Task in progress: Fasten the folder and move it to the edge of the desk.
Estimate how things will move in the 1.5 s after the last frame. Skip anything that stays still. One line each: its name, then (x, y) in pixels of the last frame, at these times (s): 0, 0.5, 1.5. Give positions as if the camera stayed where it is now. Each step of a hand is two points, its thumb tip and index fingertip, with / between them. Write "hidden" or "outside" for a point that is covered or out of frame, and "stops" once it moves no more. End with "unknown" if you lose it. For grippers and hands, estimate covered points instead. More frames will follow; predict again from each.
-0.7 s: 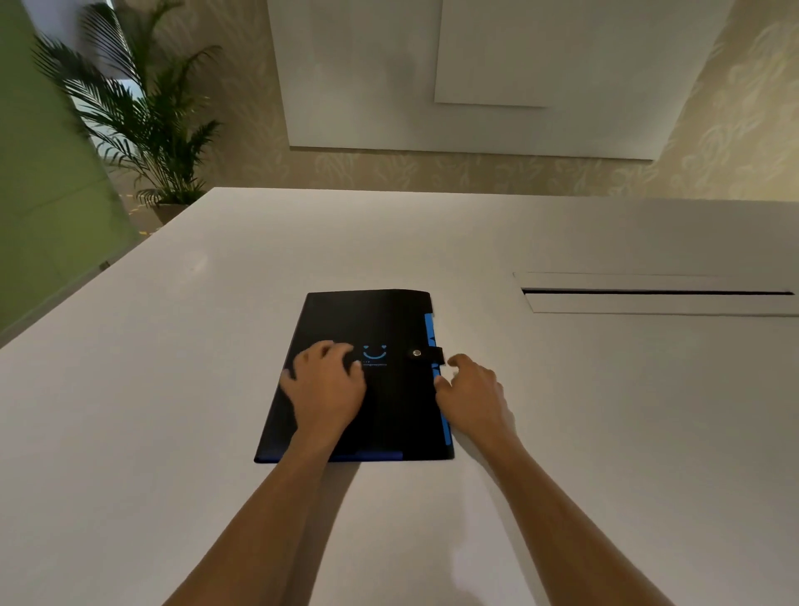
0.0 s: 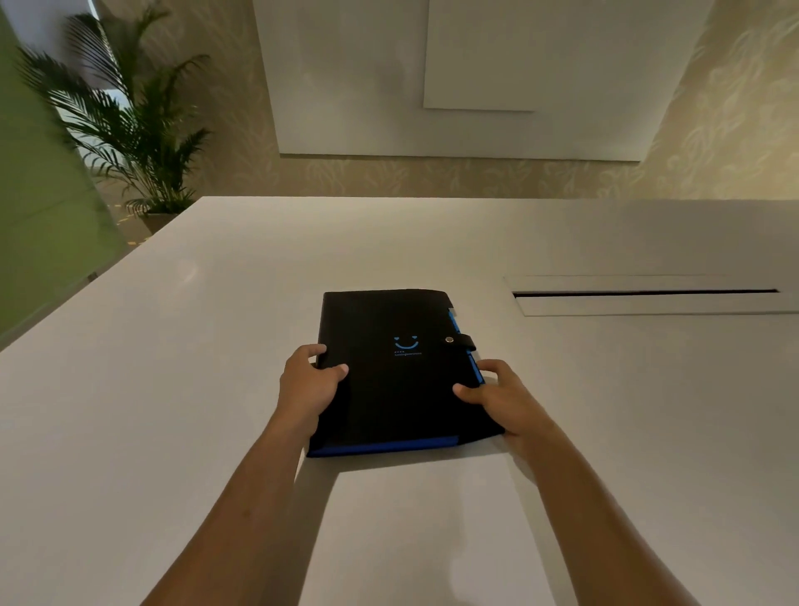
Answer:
black folder with blue smiley face: (396, 366) (441, 294) (455, 245)
left hand: (345, 363)/(325, 345) (397, 316)/(391, 289) (423, 259)/(427, 256)
right hand: (453, 389)/(468, 367) (495, 332)/(509, 295) (490, 263)/(500, 262)

